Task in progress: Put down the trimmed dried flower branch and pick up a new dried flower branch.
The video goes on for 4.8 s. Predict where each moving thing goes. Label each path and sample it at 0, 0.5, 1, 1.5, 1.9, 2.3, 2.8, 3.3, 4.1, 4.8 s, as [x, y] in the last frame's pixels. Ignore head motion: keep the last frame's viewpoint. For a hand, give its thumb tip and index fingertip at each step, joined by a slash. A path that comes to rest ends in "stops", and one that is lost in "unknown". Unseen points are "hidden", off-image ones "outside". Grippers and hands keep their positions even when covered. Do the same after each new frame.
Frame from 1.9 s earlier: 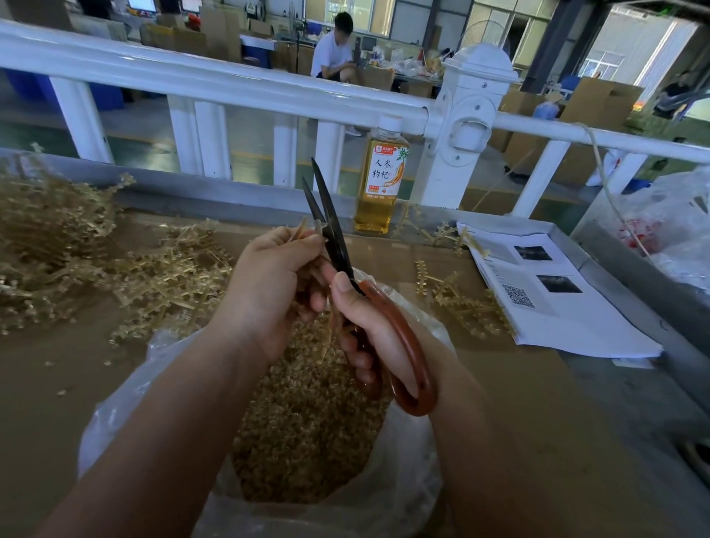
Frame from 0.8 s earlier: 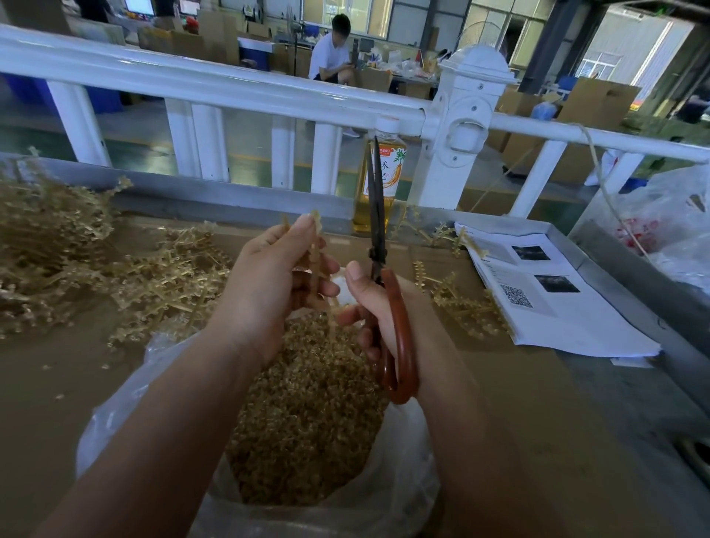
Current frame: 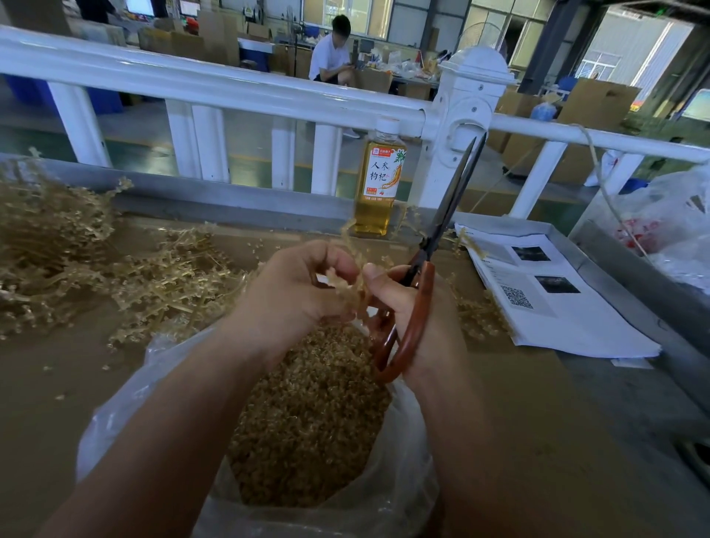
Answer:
red-handled scissors: [423, 257] [404, 263] [436, 255] [459, 254] [463, 255] [464, 260] [460, 257] [462, 259] [420, 249] [450, 239]
golden dried flower branch: [355, 272] [342, 241] [340, 248] [340, 256] [334, 257] [334, 262] [335, 260] [345, 274] [355, 265] [391, 288]
left hand: [364, 304]/[361, 276] [338, 265]/[329, 239] [311, 256]/[306, 227] [307, 273]/[311, 239] [284, 233]/[287, 229] [270, 211]/[296, 228] [269, 209]/[299, 227] [321, 305]/[333, 295] [346, 259]/[345, 257] [373, 255]/[386, 252]
right hand: [355, 260]/[372, 276] [337, 270]/[353, 285] [362, 275]/[392, 265] [379, 255]/[406, 256] [385, 258]/[408, 254] [390, 262]/[411, 256] [389, 259]/[410, 258] [390, 258]/[409, 254] [371, 245]/[367, 266] [399, 235]/[394, 257]

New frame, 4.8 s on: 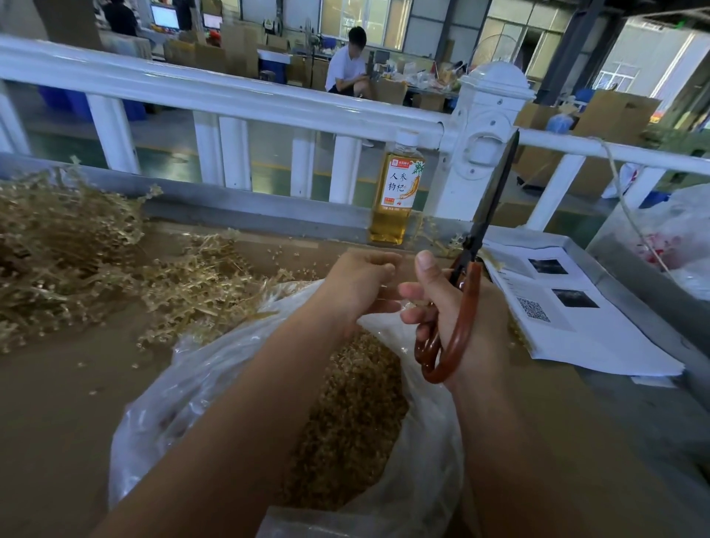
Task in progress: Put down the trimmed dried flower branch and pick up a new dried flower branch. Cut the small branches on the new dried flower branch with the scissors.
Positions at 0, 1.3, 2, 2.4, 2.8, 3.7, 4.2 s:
red-handled scissors: [468, 255] [445, 261] [406, 267] [434, 259] [434, 260] [362, 304] [353, 312]
golden dried flower branch: [408, 300] hidden [448, 324] stops
golden dried flower branch: hidden [209, 219] [364, 271] [383, 266] [368, 262] [270, 210] [275, 209]
left hand: [391, 267]/[403, 264] [231, 199]/[227, 166] [359, 238]/[354, 230] [378, 280]/[370, 305] [364, 307]/[373, 299] [302, 222]/[303, 233] [311, 228]/[309, 238]
right hand: [419, 251]/[412, 270] [400, 257]/[399, 276] [341, 295]/[375, 288] [365, 280]/[397, 277] [366, 283]/[396, 278] [331, 289]/[335, 328] [329, 299]/[325, 340]

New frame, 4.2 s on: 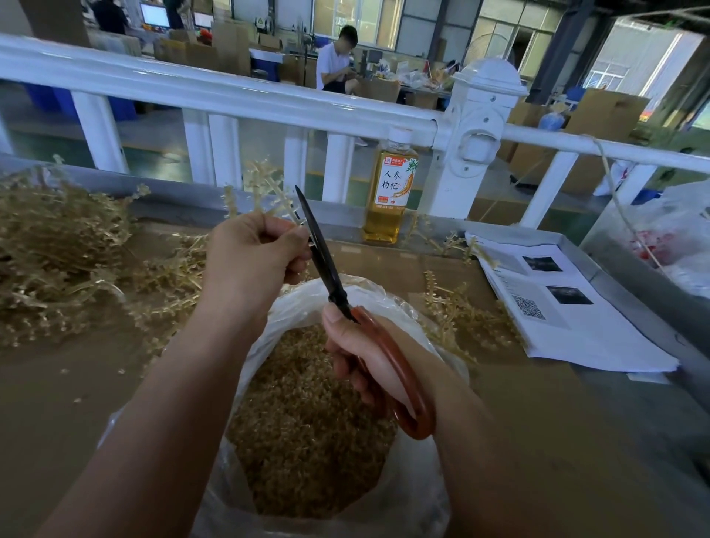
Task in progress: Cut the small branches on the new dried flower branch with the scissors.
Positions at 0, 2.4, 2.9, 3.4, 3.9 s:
golden dried flower branch: [264, 205] [275, 209] [264, 204] [274, 207] [288, 210]

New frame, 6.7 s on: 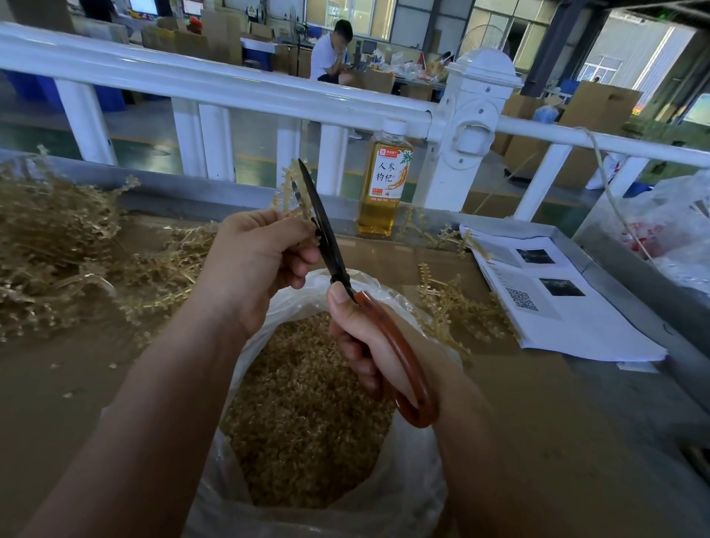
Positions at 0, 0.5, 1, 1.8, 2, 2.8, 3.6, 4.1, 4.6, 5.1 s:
golden dried flower branch: [293, 202] [296, 203] [289, 200] [296, 202] [298, 203] [304, 228] [296, 253] [299, 253] [300, 262] [302, 264]
left hand: [310, 225]/[318, 238] [310, 230]/[318, 248] [308, 209]/[321, 233] [313, 215]/[324, 238] [313, 216]/[326, 237] [313, 218]/[320, 225] [308, 218]/[315, 236] [309, 218]/[321, 234] [315, 231]/[324, 241] [318, 240]/[326, 247]

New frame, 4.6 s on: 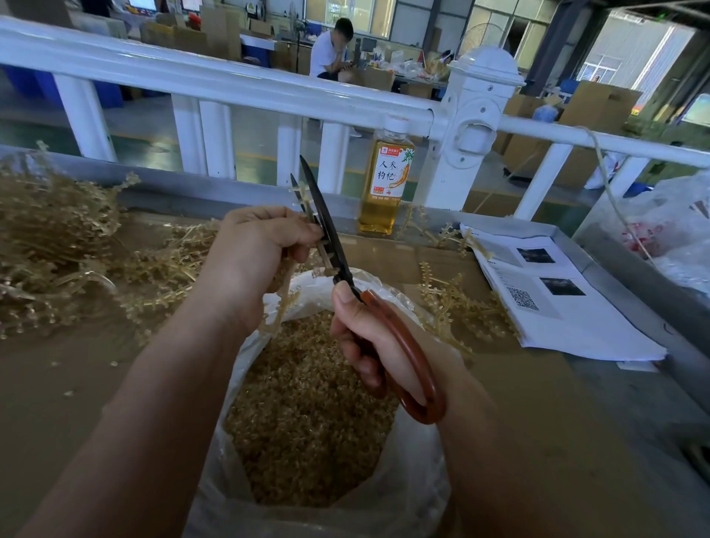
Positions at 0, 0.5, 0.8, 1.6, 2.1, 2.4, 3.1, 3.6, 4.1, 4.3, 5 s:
golden dried flower branch: [302, 261] [304, 263] [308, 261] [303, 262] [305, 268] [303, 269] [303, 272] [298, 277] [299, 274] [302, 272] [319, 271]
left hand: [317, 230]/[325, 240] [319, 239]/[328, 247] [321, 235]/[323, 234] [308, 212]/[306, 228] [314, 227]/[313, 239] [313, 231]/[316, 240] [315, 231]/[322, 247] [310, 233]/[317, 244] [312, 229]/[317, 241] [314, 218]/[322, 240] [325, 227]/[329, 239]
right hand: [335, 287]/[326, 330] [331, 287]/[328, 333] [334, 283]/[330, 331] [320, 277]/[332, 331] [325, 281]/[334, 330] [325, 281]/[328, 329] [320, 279]/[330, 331] [320, 287]/[321, 329] [331, 281]/[341, 334] [337, 285]/[341, 334] [350, 286]/[341, 327]

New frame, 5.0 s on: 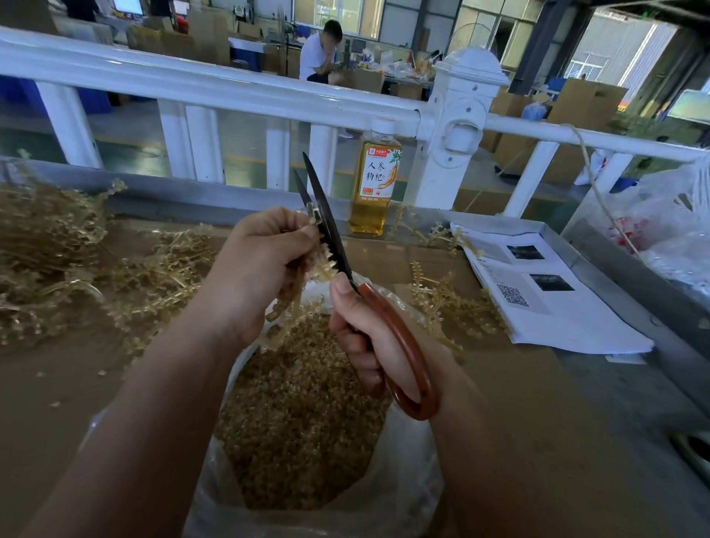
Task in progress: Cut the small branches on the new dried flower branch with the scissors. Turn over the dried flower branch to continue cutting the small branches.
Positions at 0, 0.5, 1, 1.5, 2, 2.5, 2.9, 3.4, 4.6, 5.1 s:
red-handled scissors: [352, 284] [351, 284] [350, 280] [352, 281] [367, 273] [386, 265] [426, 254] [421, 251] [361, 283] [339, 307]
golden dried flower branch: [308, 272] [308, 277] [311, 273] [317, 271] [312, 278] [334, 278] [344, 300] [343, 304] [264, 201] [241, 187]
left hand: [314, 228]/[317, 240] [308, 216]/[313, 237] [317, 221]/[312, 242] [320, 227]/[315, 246] [327, 233]/[328, 254] [364, 284]/[345, 265] [326, 255]/[321, 259] [325, 302]/[325, 320] [274, 225]/[276, 228] [251, 205]/[253, 206]
right hand: [337, 285]/[331, 327] [326, 272]/[336, 326] [329, 275]/[320, 320] [335, 278]/[324, 323] [351, 262]/[334, 308] [338, 257]/[335, 290] [363, 274]/[387, 267] [361, 269]/[383, 265] [331, 273]/[333, 328] [318, 307]/[332, 338]

